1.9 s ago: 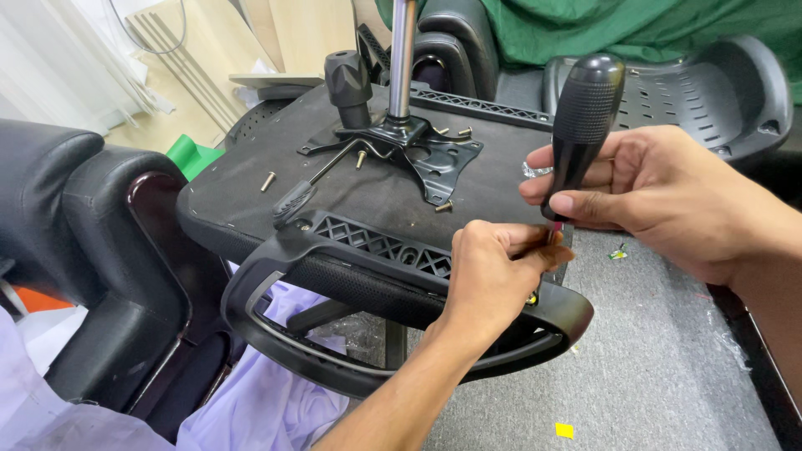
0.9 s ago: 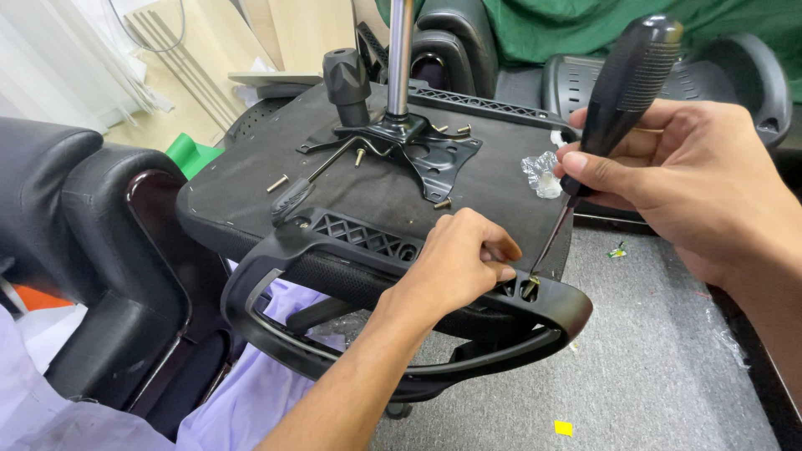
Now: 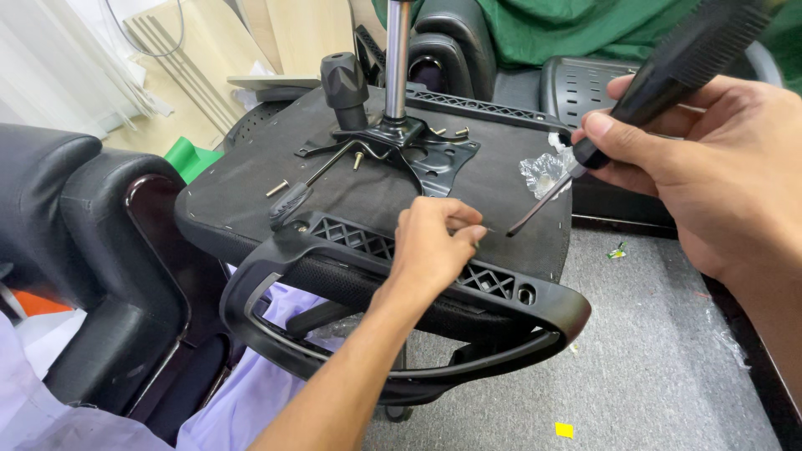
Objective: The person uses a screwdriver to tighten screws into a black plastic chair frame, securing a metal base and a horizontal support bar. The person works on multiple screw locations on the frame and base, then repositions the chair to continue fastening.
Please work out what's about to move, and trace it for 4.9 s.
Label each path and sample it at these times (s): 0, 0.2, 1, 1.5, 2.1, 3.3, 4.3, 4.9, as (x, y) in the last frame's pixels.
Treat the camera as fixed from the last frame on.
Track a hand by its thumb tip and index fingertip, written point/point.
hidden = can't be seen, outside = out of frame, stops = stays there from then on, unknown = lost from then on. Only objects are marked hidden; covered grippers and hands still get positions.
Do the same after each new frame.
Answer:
black-handled screwdriver: (630, 113) (621, 125) (591, 137) (584, 157) (556, 133) (507, 142) (480, 138) (442, 159)
brass screw: (453, 224) (439, 213) (442, 201) hidden hidden hidden hidden hidden
left hand: (481, 229)/(478, 214) (447, 217)/(442, 202) (431, 201)/(438, 185) (494, 216)/(498, 204) (515, 221)/(535, 207) (495, 225)/(498, 224) (474, 220)/(481, 214) (437, 235)/(437, 227)
right hand: (598, 121)/(612, 99) (590, 137)/(599, 114) (559, 154)/(566, 132) (551, 171)/(558, 155) (523, 138)/(538, 116) (485, 154)/(486, 138) (468, 157)/(455, 129) (429, 176)/(422, 155)

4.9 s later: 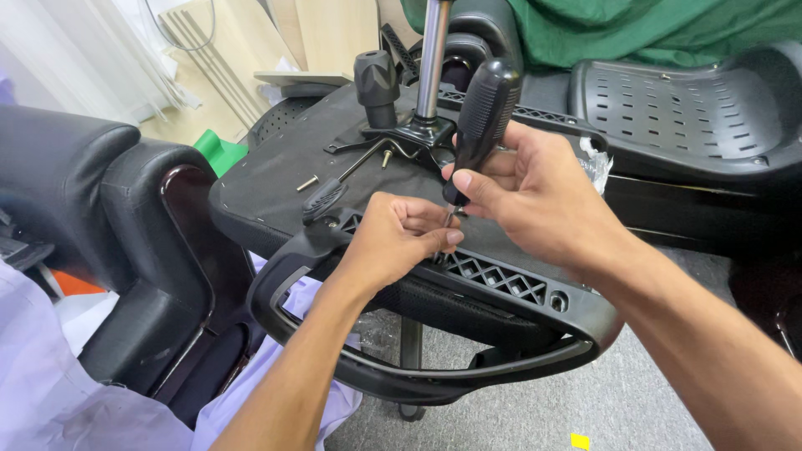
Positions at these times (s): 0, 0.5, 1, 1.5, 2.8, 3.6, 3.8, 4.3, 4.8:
black-handled screwdriver: (469, 160) (548, 127) (587, 181) (508, 251) (305, 64) (314, 148) (316, 151) (333, 160) (328, 131)
black chair seat with armrests: (395, 190) (395, 190) (414, 198) (426, 204) (379, 189) (378, 195) (382, 193) (409, 186) (425, 183)
left hand: (460, 236)/(459, 228) (491, 258)/(467, 218) (492, 248)/(459, 222) (465, 256)/(446, 240) (313, 79)/(334, 97) (370, 186)/(330, 181) (373, 191)/(331, 183) (393, 194)/(352, 191) (378, 152)/(343, 182)
right hand: (457, 177)/(450, 156) (519, 131)/(533, 110) (566, 196)/(557, 172) (492, 263)/(489, 240) (381, 289)/(407, 220) (411, 307)/(410, 226) (420, 306)/(414, 224) (466, 297)/(440, 223) (461, 258)/(449, 201)

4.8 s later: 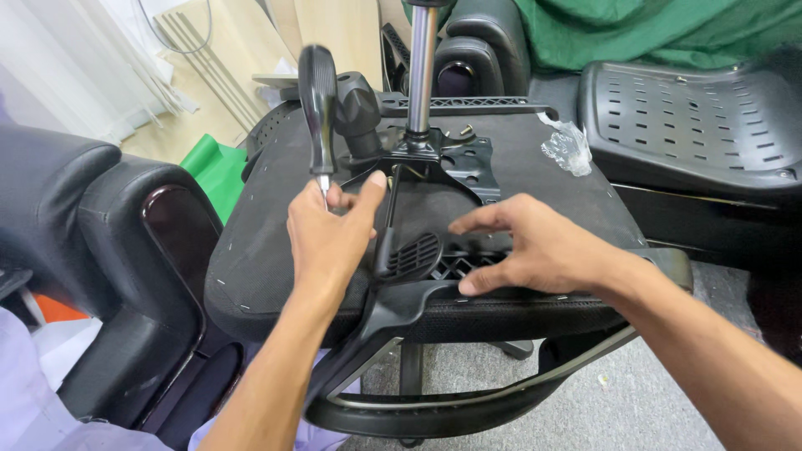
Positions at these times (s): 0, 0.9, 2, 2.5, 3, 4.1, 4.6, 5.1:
black-handled screwdriver: (323, 157) (607, 93) (509, 246) (512, 238) (519, 197) (384, 130) (396, 163) (378, 74)
black chair seat with armrests: (426, 215) (430, 220) (417, 220) (408, 222) (397, 228) stops
chair base with gas cylinder and metal mounting plate: (419, 120) (419, 120) (419, 120) (419, 120) (419, 120) (419, 120) (419, 120) (402, 105)
left hand: (377, 178)/(339, 209) (462, 241)/(425, 214) (416, 236)/(409, 249) (390, 233)/(407, 198) (464, 197)/(446, 183) (341, 42)/(361, 76) (423, 94)/(396, 100) (427, 41)/(384, 36)
right hand: (465, 292)/(453, 227) (601, 56)/(604, 54) (480, 256)/(503, 245) (487, 242)/(502, 241) (486, 196)/(495, 199) (494, 141)/(490, 133) (546, 152)/(535, 134) (514, 129)/(514, 106)

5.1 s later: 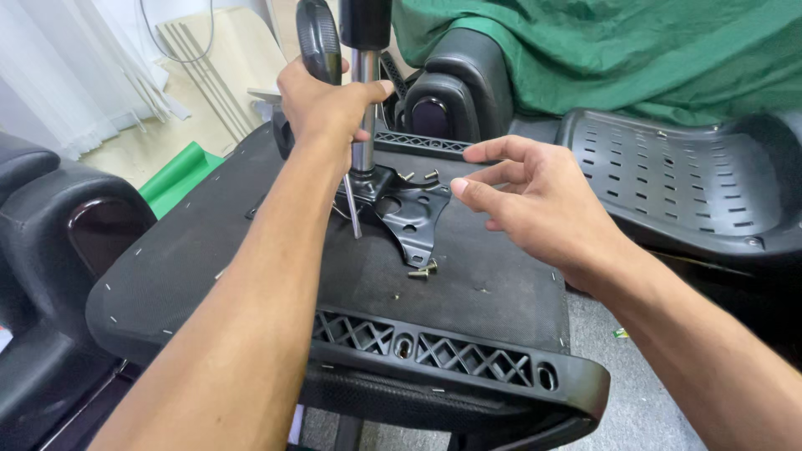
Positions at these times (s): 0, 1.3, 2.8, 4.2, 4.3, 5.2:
black-handled screwdriver: (335, 113) (355, 162) (447, 120) (719, 199) (736, 207) (633, 258)
chair base with gas cylinder and metal mounting plate: (362, 144) (369, 131) (469, 109) (758, 195) (779, 203) (728, 264)
left hand: (385, 85)/(343, 76) (386, 140)/(366, 139) (491, 107)/(463, 103) (794, 201)/(749, 175) outside/(766, 179) (666, 251)/(659, 233)
right hand: (457, 187)/(466, 160) (342, 79)/(351, 81) (443, 16)/(443, 35) (781, 91)/(768, 103) outside/(793, 111) (741, 210)/(753, 207)

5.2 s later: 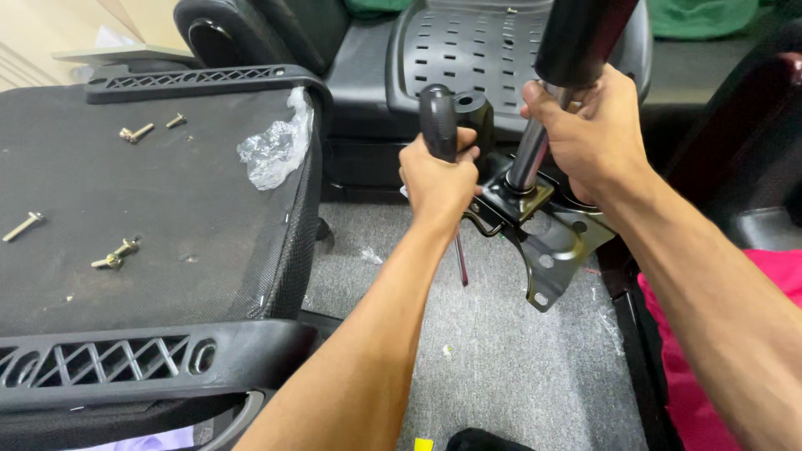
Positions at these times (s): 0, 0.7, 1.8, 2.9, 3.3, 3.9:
black-handled screwdriver: (446, 169) (511, 151) (488, 228) (471, 274) (475, 292) (547, 305)
chair base with gas cylinder and metal mounting plate: (529, 157) (519, 203) (498, 255) (494, 263) (503, 261) (330, 328)
left hand: (474, 154)/(469, 135) (553, 125)/(537, 116) (509, 207)/(493, 199) (491, 266)/(482, 257) (501, 281)/(498, 276) (594, 298)/(571, 278)
right hand: (524, 89)/(536, 83) (510, 152)/(517, 131) (476, 226)/(483, 207) (488, 254)/(505, 238) (503, 278)/(498, 257) (589, 271)/(567, 266)

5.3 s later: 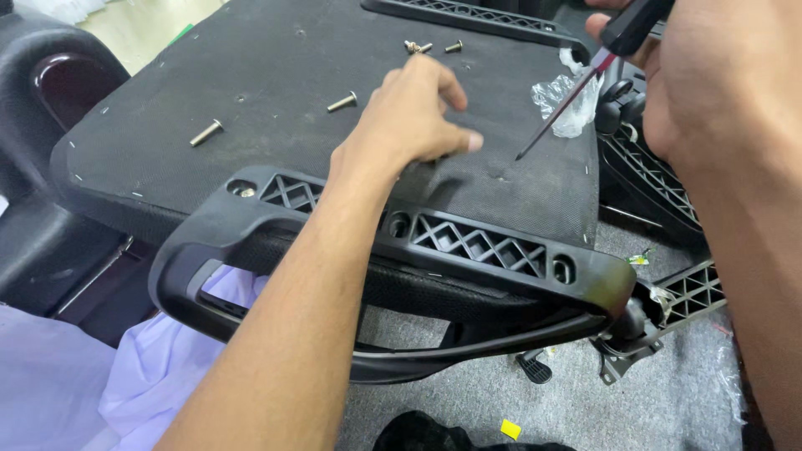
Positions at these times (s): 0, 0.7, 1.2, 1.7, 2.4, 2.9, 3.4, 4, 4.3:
black-handled screwdriver: hidden (562, 50) (550, 26) outside (563, 5) outside outside (463, 0) (358, 2)
brass screw: hidden (395, 132) (348, 127) hidden hidden hidden (342, 126) (342, 126) hidden
brass screw: hidden hidden (364, 105) (365, 73) (365, 73) (365, 73) (365, 73) (365, 73) hidden
short metal screw: (454, 46) (454, 46) (454, 46) (454, 46) (395, 46) (409, 25) outside stops
metal screw: (425, 48) (425, 48) (425, 48) (423, 34) (402, 22) (389, 15) outside stops
metal screw: (411, 46) (411, 46) (411, 46) hidden hidden (380, 14) outside stops
left hand: (474, 131)/(456, 97) (403, 156)/(392, 128) (368, 146)/(347, 118) (436, 64)/(433, 21) (378, 68)/(388, 50) (400, 64)/(396, 36) (447, 87)/(464, 48) (461, 67)/(453, 48) (386, 46)/(383, 36)

